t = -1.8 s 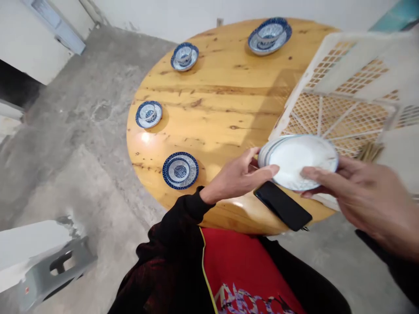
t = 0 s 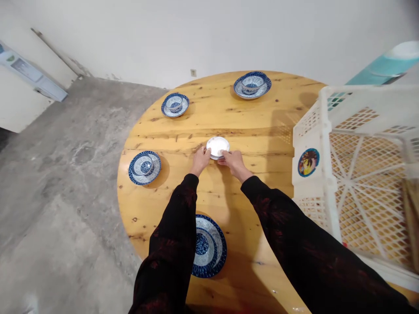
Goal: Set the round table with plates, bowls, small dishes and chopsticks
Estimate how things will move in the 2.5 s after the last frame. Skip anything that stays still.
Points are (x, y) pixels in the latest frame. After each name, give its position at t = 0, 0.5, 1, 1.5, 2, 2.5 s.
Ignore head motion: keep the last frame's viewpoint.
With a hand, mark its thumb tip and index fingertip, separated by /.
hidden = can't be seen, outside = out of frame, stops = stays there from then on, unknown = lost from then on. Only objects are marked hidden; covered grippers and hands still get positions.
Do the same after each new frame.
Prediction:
right hand: (221, 152)/(221, 155) (246, 229)/(245, 226) (253, 313)/(249, 294) outside outside outside

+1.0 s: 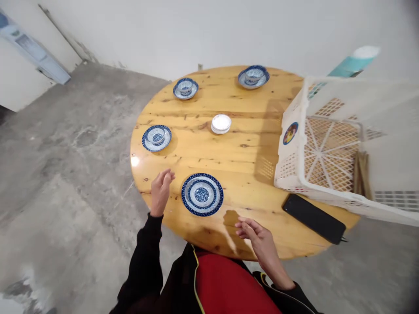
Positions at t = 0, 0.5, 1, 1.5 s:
left hand: (170, 173)/(172, 170) (179, 272)/(180, 262) (162, 273)/(168, 263) (110, 246)/(117, 241)
right hand: (242, 221)/(239, 220) (255, 284)/(250, 272) (242, 290)/(241, 280) (150, 262)/(159, 257)

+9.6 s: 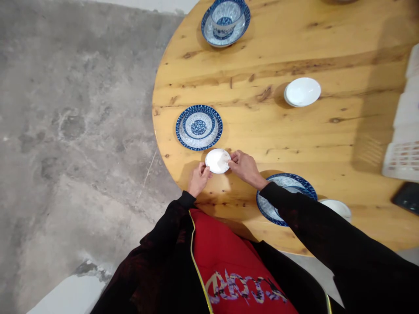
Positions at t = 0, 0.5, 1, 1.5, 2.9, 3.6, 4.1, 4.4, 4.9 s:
left hand: (210, 166)/(209, 167) (209, 165)/(206, 168) (208, 165)/(206, 167) (205, 167)/(204, 168) (230, 144)/(231, 144) (227, 153)/(231, 156) (201, 161)/(205, 161) (181, 176)/(185, 176) (143, 206)/(147, 206)

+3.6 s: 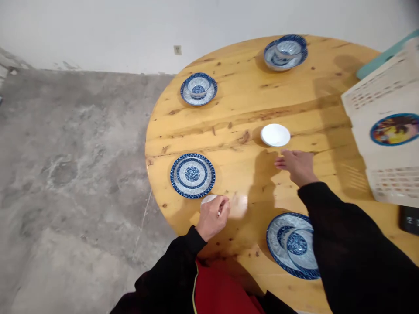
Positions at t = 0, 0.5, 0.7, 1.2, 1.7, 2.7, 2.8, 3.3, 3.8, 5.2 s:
small white dish: (276, 134) (276, 134) (276, 134) (276, 134) (276, 134) (276, 134) (276, 134) (280, 134) (284, 137) (193, 121)
left hand: (228, 203)/(231, 204) (202, 214)/(207, 213) (183, 235)/(188, 233) (144, 279)/(149, 276) (109, 221)/(117, 220) (104, 136)/(106, 139) (113, 120)/(114, 125) (139, 103)/(139, 109) (158, 80)/(157, 85) (188, 59)/(188, 64)
right hand: (281, 151)/(279, 156) (242, 205)/(244, 201) (220, 260)/(220, 251) outside/(190, 297) (142, 240)/(152, 235) (261, 137)/(260, 138) (272, 135)/(267, 137) (277, 141)/(269, 143) (274, 139)/(266, 142) (188, 115)/(183, 120)

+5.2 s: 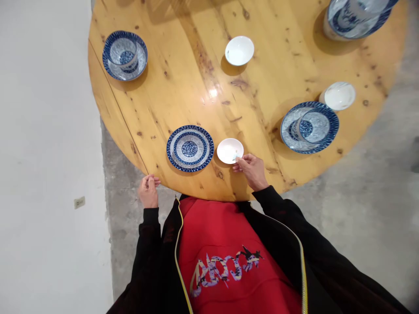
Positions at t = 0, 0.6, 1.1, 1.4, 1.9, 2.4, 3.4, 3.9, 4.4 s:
small white dish: (240, 51) (240, 51) (240, 51) (240, 51) (240, 51) (212, 62) (135, 102) (134, 102) (133, 99)
left hand: (151, 177)/(154, 176) (155, 172)/(158, 172) (152, 173)/(154, 172) (146, 177)/(148, 176) (144, 185)/(147, 184) (143, 188)/(148, 190) (137, 190)/(144, 191) stops
right hand: (232, 157)/(240, 161) (231, 162)/(238, 166) (263, 137)/(263, 141) (262, 93)/(259, 96) (245, 62)/(246, 71) (220, 69)/(223, 69) (149, 108)/(146, 105) (148, 106)/(145, 104) (146, 105)/(147, 106)

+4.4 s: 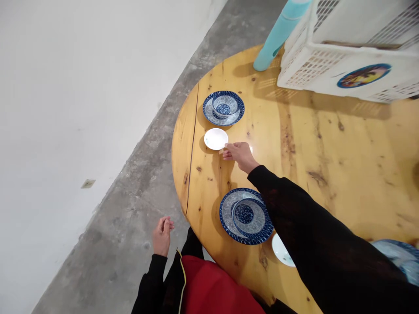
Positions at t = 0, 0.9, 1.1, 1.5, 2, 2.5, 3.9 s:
left hand: (169, 218)/(170, 220) (189, 243)/(188, 241) (204, 265)/(201, 262) (226, 302)/(224, 300) outside/(229, 313) (225, 312)/(225, 313) outside
right hand: (223, 146)/(226, 149) (394, 306)/(380, 293) outside outside outside outside outside

